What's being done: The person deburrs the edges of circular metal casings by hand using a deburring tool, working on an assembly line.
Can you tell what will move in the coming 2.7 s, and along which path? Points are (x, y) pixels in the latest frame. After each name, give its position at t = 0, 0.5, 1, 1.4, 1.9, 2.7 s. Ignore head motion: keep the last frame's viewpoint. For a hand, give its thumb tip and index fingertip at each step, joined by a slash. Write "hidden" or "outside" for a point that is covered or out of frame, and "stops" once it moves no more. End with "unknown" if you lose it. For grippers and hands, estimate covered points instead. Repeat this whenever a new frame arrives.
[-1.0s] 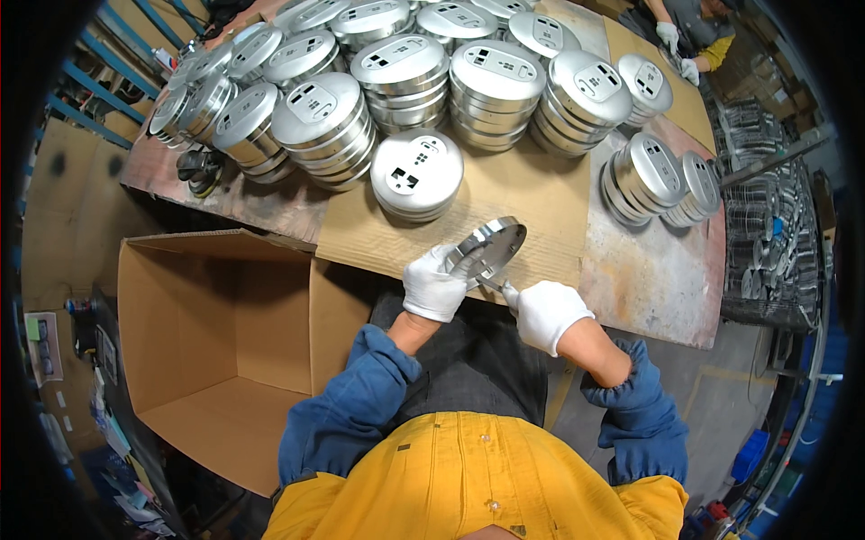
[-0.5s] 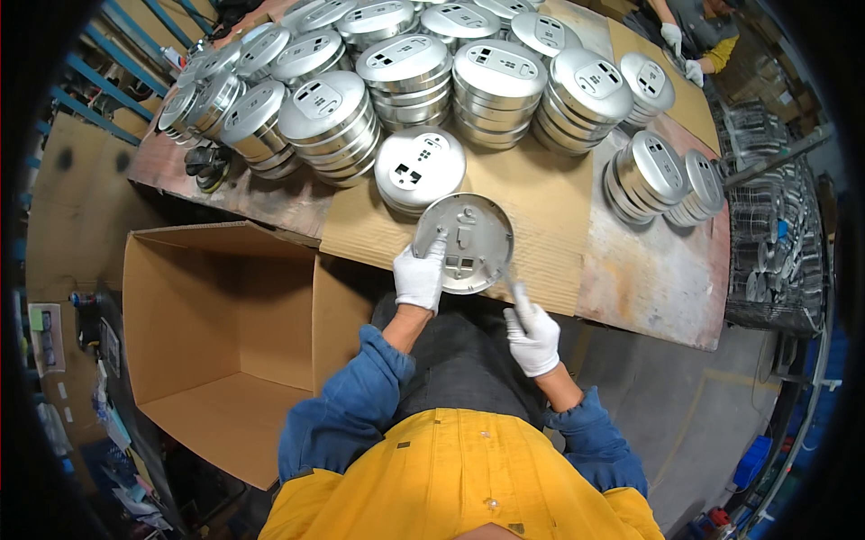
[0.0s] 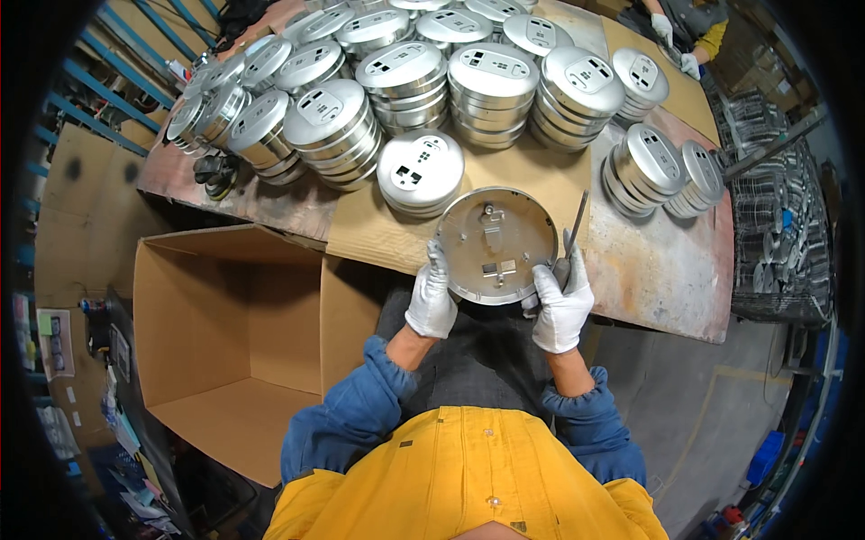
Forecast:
round metal casing: (496, 246) (497, 247) (423, 142) (505, 214) (493, 244) (512, 250)
metal deburring file: (572, 246) (576, 236) (572, 259) (584, 232) (561, 270) (522, 281)
left hand: (430, 247)/(462, 230) (441, 244)/(466, 230) (393, 163)/(399, 136) (465, 224)/(469, 210) (483, 244)/(465, 245) (488, 266)/(486, 250)
right hand: (537, 271)/(567, 234) (548, 261)/(567, 226) (560, 276)/(564, 256) (540, 237)/(557, 237) (565, 292)/(567, 266) (544, 298)/(537, 286)

